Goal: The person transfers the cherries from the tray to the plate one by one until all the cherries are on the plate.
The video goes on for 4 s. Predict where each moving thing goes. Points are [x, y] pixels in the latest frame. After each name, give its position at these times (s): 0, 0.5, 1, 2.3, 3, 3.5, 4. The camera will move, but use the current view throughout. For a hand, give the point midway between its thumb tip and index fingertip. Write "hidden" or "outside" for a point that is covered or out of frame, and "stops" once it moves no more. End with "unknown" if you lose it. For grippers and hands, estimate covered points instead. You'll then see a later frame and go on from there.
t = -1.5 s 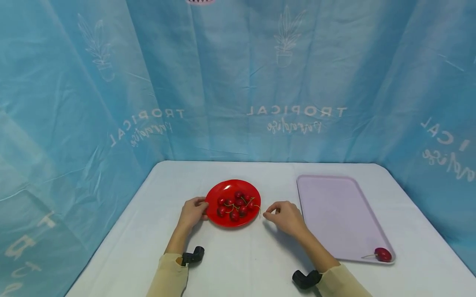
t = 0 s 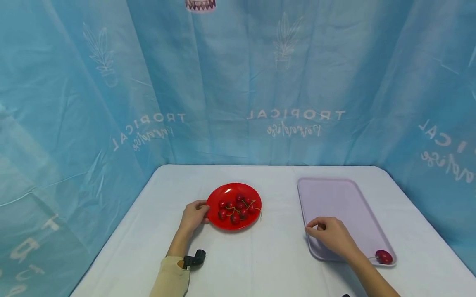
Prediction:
dark red cherry with stem: [384, 257] [384, 257] hidden hidden [381, 252] [381, 252] [363, 250]
right hand: [308, 229] [317, 235] [337, 240] [372, 257] [365, 258] [365, 256] [361, 241]

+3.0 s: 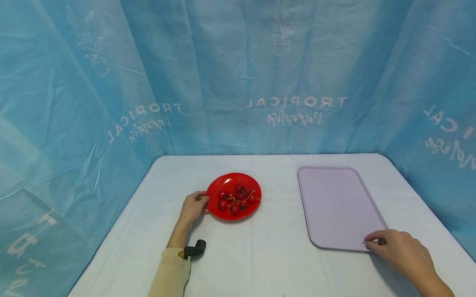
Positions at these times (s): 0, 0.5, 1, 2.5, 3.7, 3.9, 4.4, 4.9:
dark red cherry with stem: [382, 241] [382, 241] [364, 239] [303, 207] [267, 193] [262, 191] [251, 188] [242, 183]
right hand: [366, 247] [366, 245] [362, 231] [316, 203] [279, 186] [272, 183] [261, 179] [250, 175]

